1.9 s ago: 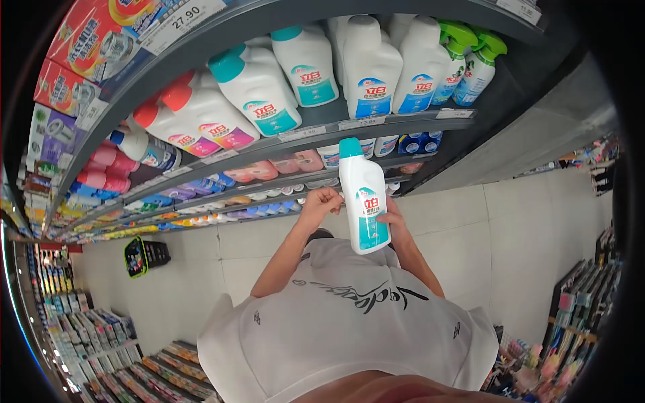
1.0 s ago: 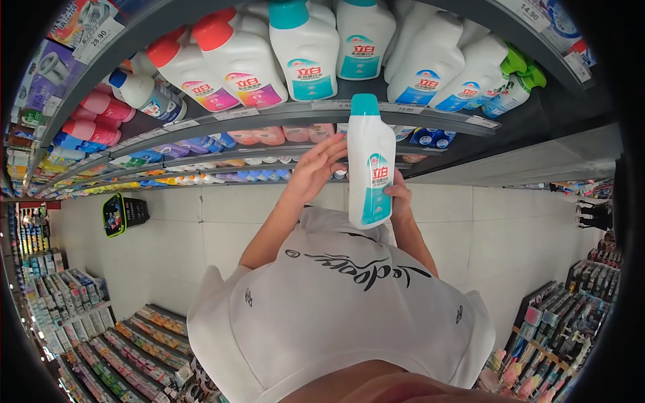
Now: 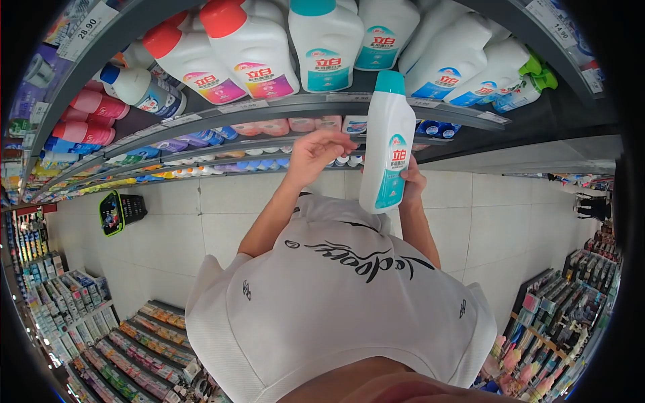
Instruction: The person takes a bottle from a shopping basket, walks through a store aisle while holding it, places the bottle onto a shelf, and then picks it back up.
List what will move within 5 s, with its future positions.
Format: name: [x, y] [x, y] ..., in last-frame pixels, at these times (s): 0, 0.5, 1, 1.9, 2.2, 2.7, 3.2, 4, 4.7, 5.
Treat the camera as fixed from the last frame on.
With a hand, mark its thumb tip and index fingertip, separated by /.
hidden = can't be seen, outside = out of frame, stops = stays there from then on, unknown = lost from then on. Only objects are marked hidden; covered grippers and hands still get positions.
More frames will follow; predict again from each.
left hand: [340, 151]/[346, 138] [337, 143]/[335, 144] [335, 135]/[335, 141] [335, 135]/[334, 145] [339, 143]/[340, 147] [337, 141]/[336, 148] [334, 142]/[336, 147] [335, 141]/[337, 149] [346, 157]/[340, 153] [342, 153]/[336, 151]

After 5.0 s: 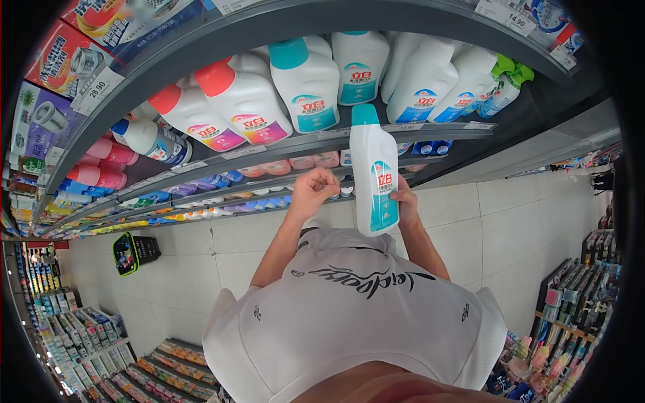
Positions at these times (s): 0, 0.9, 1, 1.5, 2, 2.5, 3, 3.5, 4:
white detergent bottle with teal cap: [375, 171] [363, 173] [362, 173] [364, 175] [365, 171] [357, 177] stops
left hand: [337, 187]/[332, 185] [334, 189]/[328, 189] [332, 187]/[327, 190] [334, 188]/[333, 194] [338, 192]/[333, 196] [329, 173]/[330, 186] stops
right hand: [393, 198]/[376, 168] [385, 198]/[365, 170] [385, 199]/[365, 169] [383, 200]/[368, 171] [386, 197]/[368, 166] [379, 203]/[363, 162] [376, 206]/[360, 169] [380, 209]/[363, 167] [381, 207]/[363, 167]

